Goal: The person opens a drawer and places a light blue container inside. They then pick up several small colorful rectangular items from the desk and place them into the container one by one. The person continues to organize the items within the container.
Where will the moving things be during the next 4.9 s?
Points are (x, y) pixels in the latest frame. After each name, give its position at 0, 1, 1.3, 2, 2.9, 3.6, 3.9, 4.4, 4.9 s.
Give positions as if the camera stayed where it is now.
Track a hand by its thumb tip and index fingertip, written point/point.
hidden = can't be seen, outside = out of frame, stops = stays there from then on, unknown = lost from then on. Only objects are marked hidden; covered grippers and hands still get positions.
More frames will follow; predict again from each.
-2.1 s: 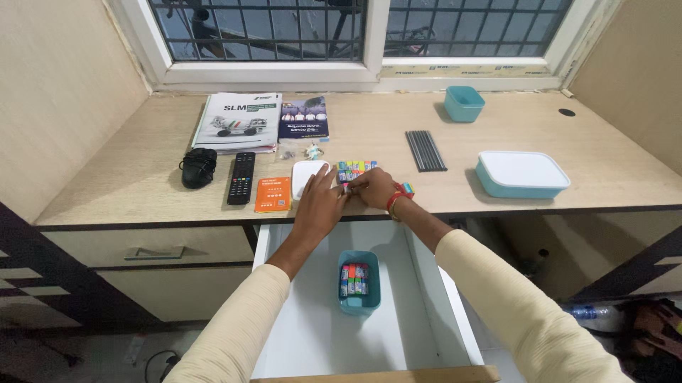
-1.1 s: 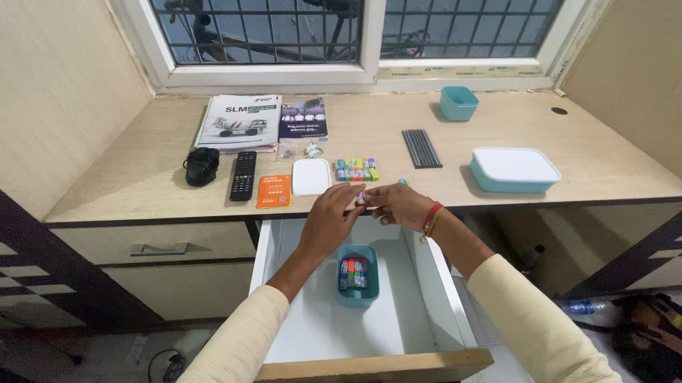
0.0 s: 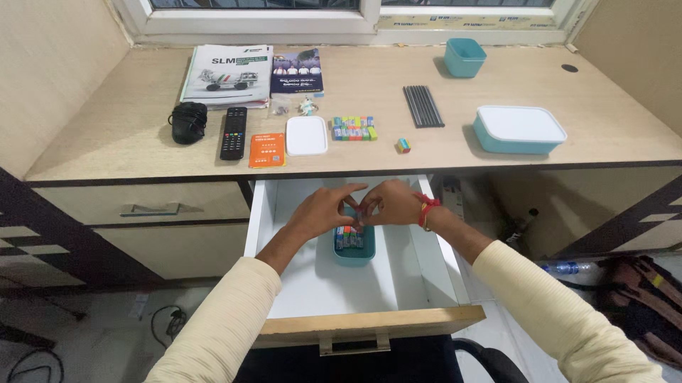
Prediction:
small pink eraser: (359, 216) (356, 225) hidden hidden hidden hidden hidden (345, 234) (345, 234)
left hand: (359, 231)/(366, 187) (351, 244)/(355, 209) (341, 226)/(346, 208) (335, 215)/(333, 207) stops
right hand: (367, 227)/(366, 215) (356, 226)/(356, 227) (357, 229)/(353, 230) (347, 231)/(343, 234) (345, 235)/(344, 231) (347, 237)/(346, 236) (345, 240)/(346, 241) (369, 210)/(367, 206) (369, 210)/(370, 205)

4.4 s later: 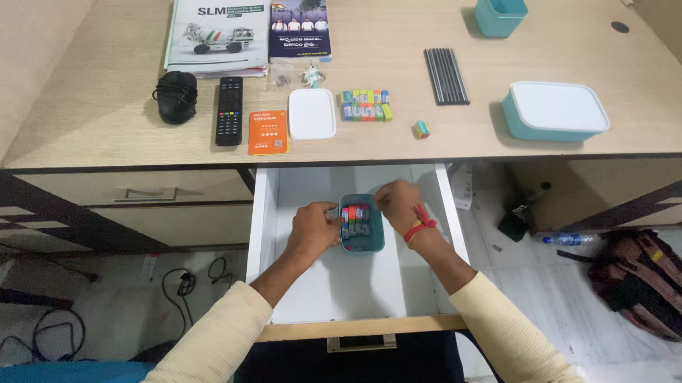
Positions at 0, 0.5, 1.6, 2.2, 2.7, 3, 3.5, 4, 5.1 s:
small yellow-green eraser: (387, 112) (387, 112) (387, 112) (387, 112) (387, 112) (391, 129) hidden hidden (379, 157)
left hand: (341, 221)/(335, 207) (342, 218)/(340, 207) (336, 206)/(334, 204) (368, 154)/(363, 144) (391, 134)/(383, 119) (389, 135)/(385, 116) (389, 133)/(384, 126) (394, 135)/(389, 133) (365, 150)/(374, 149)
right hand: (377, 205)/(376, 200) (377, 207)/(379, 200) (398, 106)/(395, 103) (405, 99)/(391, 97) (423, 104)/(412, 102) (420, 109)/(411, 109) (419, 110)/(410, 110) (428, 112)/(416, 113) (387, 163)/(380, 146)

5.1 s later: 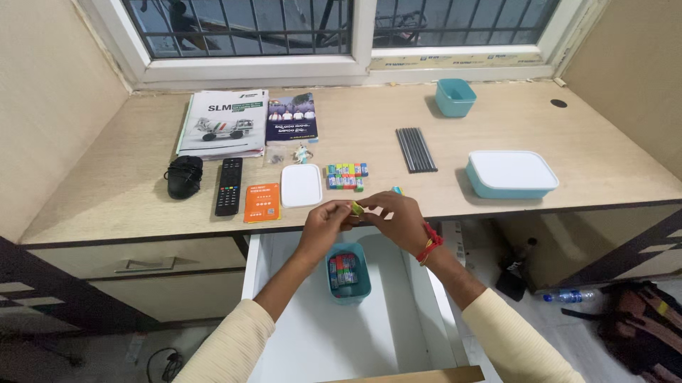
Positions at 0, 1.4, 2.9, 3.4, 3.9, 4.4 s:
small yellow-green eraser: (357, 210) (345, 275) (340, 284) stops
left hand: (346, 205)/(355, 204) (332, 257)/(331, 255) (326, 259)/(329, 257) stops
right hand: (366, 215)/(359, 201) (358, 278)/(354, 275) (354, 276)/(349, 278) stops

